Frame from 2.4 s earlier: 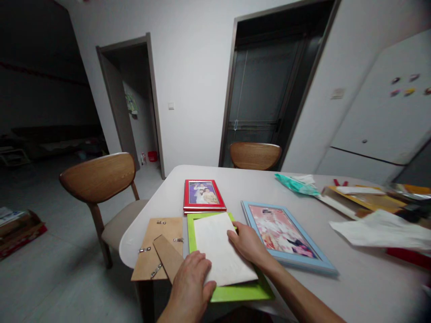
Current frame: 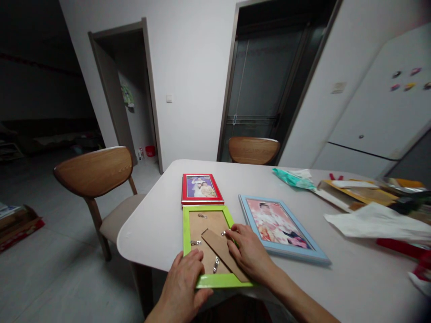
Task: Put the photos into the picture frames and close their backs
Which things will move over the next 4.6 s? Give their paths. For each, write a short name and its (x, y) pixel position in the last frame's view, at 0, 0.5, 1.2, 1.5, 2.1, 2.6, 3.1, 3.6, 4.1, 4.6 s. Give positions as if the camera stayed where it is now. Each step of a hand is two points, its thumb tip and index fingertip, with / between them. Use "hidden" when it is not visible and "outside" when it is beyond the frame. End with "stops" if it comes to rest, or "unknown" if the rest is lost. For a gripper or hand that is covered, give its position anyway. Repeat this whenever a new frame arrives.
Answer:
green picture frame: (212, 244) (214, 244) (210, 244) (210, 243) (211, 243) (210, 243) (211, 244) (210, 245) (213, 230) (247, 216)
brown backing board of the green frame: (211, 242) (213, 243) (210, 242) (209, 241) (213, 225) (212, 224) (209, 242) (209, 242) (212, 227) hidden
left hand: (207, 292)/(207, 276) (207, 291)/(207, 272) (203, 289)/(204, 258) (203, 289)/(203, 257) (204, 291)/(204, 268) (204, 291)/(204, 270) (201, 291)/(203, 263) (202, 294)/(203, 263) (211, 272)/(213, 261) (243, 234)/(222, 211)
right hand: (230, 239)/(225, 236) (230, 233)/(225, 237) (220, 269)/(211, 272) (221, 277)/(213, 278) (192, 242)/(193, 247) (193, 249)/(194, 250) (200, 214)/(202, 217) (202, 206)/(205, 211) (241, 217)/(235, 215) (269, 210)/(265, 200)

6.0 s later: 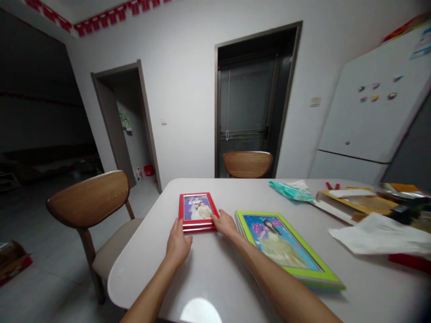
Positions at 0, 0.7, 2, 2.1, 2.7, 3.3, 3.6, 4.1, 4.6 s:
larger red picture frame: (198, 209) (216, 246) (207, 279) stops
purple wedding photo: (198, 208) (212, 246) hidden hidden hidden hidden hidden hidden hidden
left hand: (190, 238)/(184, 221) (204, 258)/(199, 235) (181, 292)/(177, 263) (181, 291)/(177, 263) (180, 291)/(178, 264) (180, 292)/(177, 264) (180, 292)/(177, 264) (179, 291)/(177, 265) (182, 286)/(175, 263)
right hand: (212, 215)/(215, 213) (224, 260)/(225, 229) (222, 260)/(219, 261) (222, 258)/(218, 260) (207, 310)/(202, 310) (185, 265)/(186, 271) (195, 250)/(195, 250) (199, 260)/(198, 251) (214, 282)/(206, 264)

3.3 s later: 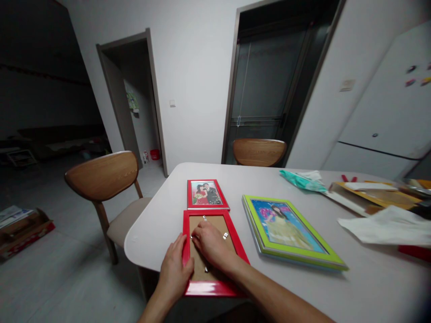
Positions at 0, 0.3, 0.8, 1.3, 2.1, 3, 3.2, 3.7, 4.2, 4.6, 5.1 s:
purple wedding photo: hidden hidden hidden hidden (215, 248) (212, 236) (186, 237) (185, 244) (194, 245) stops
brown backing board of the larger red frame: (211, 249) (210, 250) (209, 250) (212, 249) (163, 248) (154, 252) stops
left hand: (189, 257)/(187, 235) (189, 257)/(186, 235) (189, 256)/(187, 235) (192, 252)/(185, 234) (144, 243)/(141, 234) (224, 271)/(228, 243) (186, 253)/(184, 230) (167, 268)/(164, 251) (180, 275)/(173, 252) (183, 276)/(181, 248) (191, 278)/(187, 248)
right hand: (194, 236)/(195, 241) (203, 225)/(202, 225) (208, 233)/(206, 226) (221, 251)/(214, 236) (236, 244)/(232, 232) (233, 232)/(233, 210) (238, 236)/(233, 217) (239, 242)/(233, 232) (239, 242)/(234, 230) (240, 241)/(233, 227) (213, 245)/(214, 225)

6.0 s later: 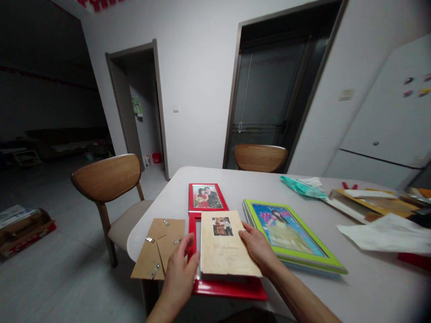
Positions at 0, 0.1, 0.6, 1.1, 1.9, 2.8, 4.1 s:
larger red picture frame: (218, 254) (218, 254) (218, 254) (218, 254) (218, 254) (210, 246) (209, 244)
brown backing board of the larger red frame: (162, 248) (162, 248) (162, 248) (163, 251) (216, 244) (207, 240) (206, 236)
left hand: (197, 252)/(194, 234) (201, 264)/(199, 243) (210, 281)/(209, 258) (152, 285)/(157, 254) (211, 281)/(212, 257) (205, 294)/(204, 277) (204, 289)/(205, 274)
right hand: (237, 234)/(229, 218) (237, 235)/(230, 221) (230, 235)/(230, 233) (196, 253)/(194, 241) (246, 269)/(232, 255) (227, 265)/(218, 253) (216, 287)/(209, 276)

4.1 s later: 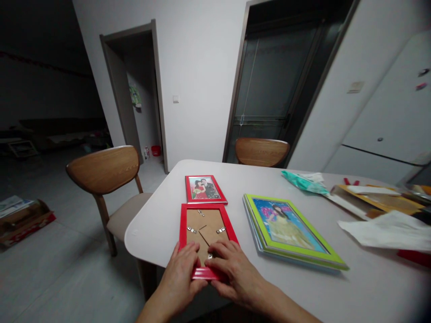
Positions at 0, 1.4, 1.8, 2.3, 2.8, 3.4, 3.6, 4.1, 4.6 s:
larger red picture frame: (208, 240) (208, 242) (210, 247) (211, 246) (219, 220) (292, 213) (293, 219) (290, 224) (290, 224)
purple wedding photo: hidden hidden hidden hidden hidden (292, 211) (292, 217) (290, 222) (290, 222)
brown backing board of the larger red frame: (207, 237) (207, 241) (209, 244) (209, 244) (219, 216) hidden hidden hidden hidden
smaller red picture frame: (204, 188) (204, 188) (204, 188) (204, 188) (204, 188) (204, 188) (204, 188) (207, 188) (208, 231)
photo of a couple in red dress and dark suit: (204, 188) (204, 188) (204, 188) (204, 188) (204, 188) (204, 188) (204, 188) (207, 186) (208, 227)
left hand: (202, 283)/(203, 269) (202, 289)/(203, 271) (201, 295)/(203, 277) (207, 297)/(210, 270) (221, 261)/(217, 254) (287, 235)/(276, 220) (276, 237)/(271, 222) (215, 210)/(209, 195) (220, 287)/(220, 251)
right hand: (214, 282)/(207, 271) (192, 236)/(191, 240) (202, 216)/(200, 218) (207, 209)/(206, 214) (234, 229)/(225, 226) (305, 207)/(301, 196) (309, 212)/(303, 205) (262, 232)/(252, 219) (233, 238)/(232, 223)

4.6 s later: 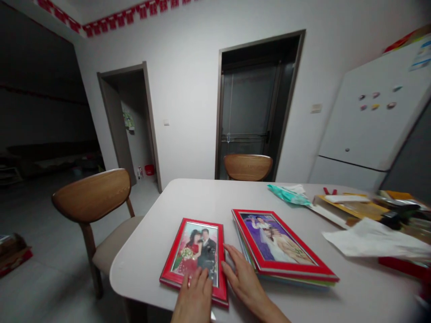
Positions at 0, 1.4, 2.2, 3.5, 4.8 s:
photo of a couple in red dress and dark suit: (197, 253) hidden hidden hidden (208, 234)
brown backing board of the smaller red frame: hidden (192, 261) (197, 262) (197, 264) (183, 255)
left hand: outside/(211, 279) (181, 303)/(178, 273) (190, 314)/(186, 305) (190, 315)/(185, 304) (175, 264)/(170, 247)
right hand: (224, 262)/(222, 245) (205, 283)/(197, 273) (179, 254)/(180, 259) (219, 256)/(215, 258) (199, 265)/(194, 248)

